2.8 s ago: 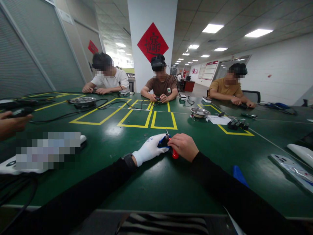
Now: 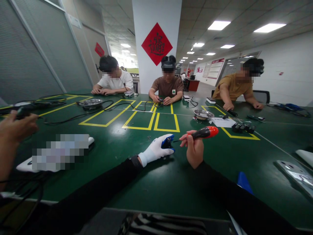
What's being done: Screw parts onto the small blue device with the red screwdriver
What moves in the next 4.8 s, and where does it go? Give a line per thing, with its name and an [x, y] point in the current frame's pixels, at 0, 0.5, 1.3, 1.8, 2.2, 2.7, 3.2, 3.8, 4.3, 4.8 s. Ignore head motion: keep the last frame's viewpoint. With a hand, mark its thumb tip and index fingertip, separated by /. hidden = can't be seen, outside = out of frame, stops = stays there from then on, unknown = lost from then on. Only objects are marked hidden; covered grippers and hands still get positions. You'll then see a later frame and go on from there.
red and black screwdriver: [200, 134] [194, 139] [193, 140] [193, 140] [194, 139] [194, 140] [189, 131] [187, 134] [195, 138] [195, 138]
left hand: [174, 150]/[173, 135] [174, 151]/[174, 142] [173, 151]/[173, 145] [156, 130]/[165, 123] [173, 155]/[174, 136] [173, 151]/[174, 144] stops
right hand: [190, 135]/[187, 134] [183, 141]/[181, 138] [182, 142]/[181, 139] [183, 141]/[181, 139] [183, 141]/[182, 139] [183, 141]/[182, 139] [186, 138]/[183, 132] [184, 139]/[183, 131] [182, 137]/[187, 133] [183, 137]/[186, 135]

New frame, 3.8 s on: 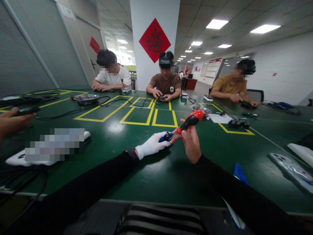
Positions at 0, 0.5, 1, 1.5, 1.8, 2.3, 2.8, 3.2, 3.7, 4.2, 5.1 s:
red and black screwdriver: [186, 125] [194, 128] [194, 129] [193, 127] [195, 129] [196, 130] [196, 128] [197, 129] [190, 121] [189, 126] [191, 124]
left hand: [170, 143]/[171, 141] [171, 144]/[171, 140] [172, 143]/[172, 139] [171, 144]/[173, 136] [170, 146]/[171, 128] [161, 124]/[171, 126] [171, 146]/[173, 134] [171, 145]/[174, 136] [171, 143]/[172, 136] [171, 145]/[173, 137] [171, 143]/[171, 141]
right hand: [183, 130]/[182, 123] [181, 129]/[186, 124] [182, 128]/[185, 126] [181, 130]/[182, 128] [181, 130]/[183, 131] [182, 130]/[184, 131] [185, 127]/[187, 128] [185, 128]/[186, 129] [183, 125]/[182, 119] [180, 132]/[180, 123] [181, 129]/[184, 122]

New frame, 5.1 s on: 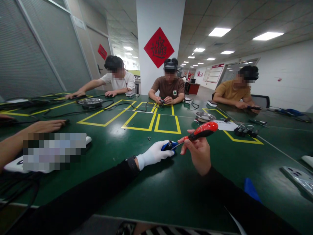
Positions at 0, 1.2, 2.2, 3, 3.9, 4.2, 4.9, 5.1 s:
red and black screwdriver: [197, 134] [198, 135] [201, 138] [200, 140] [194, 133] [199, 138] [200, 140] [200, 141]
right hand: [186, 140]/[189, 132] [186, 139]/[189, 135] [186, 141]/[190, 136] [186, 144]/[185, 139] [187, 140]/[185, 133] [185, 141]/[186, 137] stops

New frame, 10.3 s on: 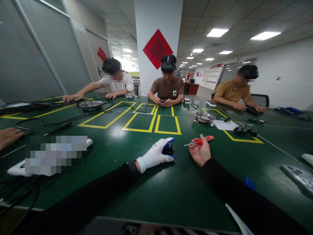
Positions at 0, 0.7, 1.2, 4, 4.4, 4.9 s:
red and black screwdriver: [200, 142] [200, 142] [199, 140] [193, 139] stops
small black plug-like device: [168, 149] [157, 133] [123, 123] hidden [124, 115] [123, 114]
left hand: [174, 159]/[175, 139] [162, 134]/[159, 132] [125, 126]/[121, 123] unknown
right hand: [202, 134]/[198, 140] [201, 134]/[199, 140] [197, 134]/[196, 140] [191, 133]/[191, 139] stops

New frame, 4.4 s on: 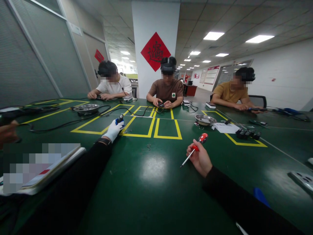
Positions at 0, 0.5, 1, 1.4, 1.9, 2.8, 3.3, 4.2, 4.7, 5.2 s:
red and black screwdriver: [196, 148] [196, 148] [198, 149] [198, 149] [199, 148] [199, 149] [189, 151] [179, 149] [175, 150] [184, 144]
small black plug-like device: [120, 119] [119, 119] [170, 148] [170, 154] [169, 158] [169, 161] stops
left hand: [125, 122]/[123, 120] [125, 118]/[124, 116] [172, 150]/[173, 142] [175, 159]/[175, 149] [174, 166]/[171, 156] [149, 139]/[148, 138] [150, 143]/[149, 139] [149, 137]/[148, 144] [148, 135]/[150, 140] [153, 138]/[159, 135]
right hand: [193, 140]/[194, 147] [194, 140]/[194, 147] [197, 139]/[197, 148] [198, 139]/[197, 148] [200, 139]/[198, 148] [187, 145]/[186, 143] [184, 151]/[184, 146] [182, 150]/[179, 145] [178, 152]/[175, 145] [193, 141]/[189, 141]

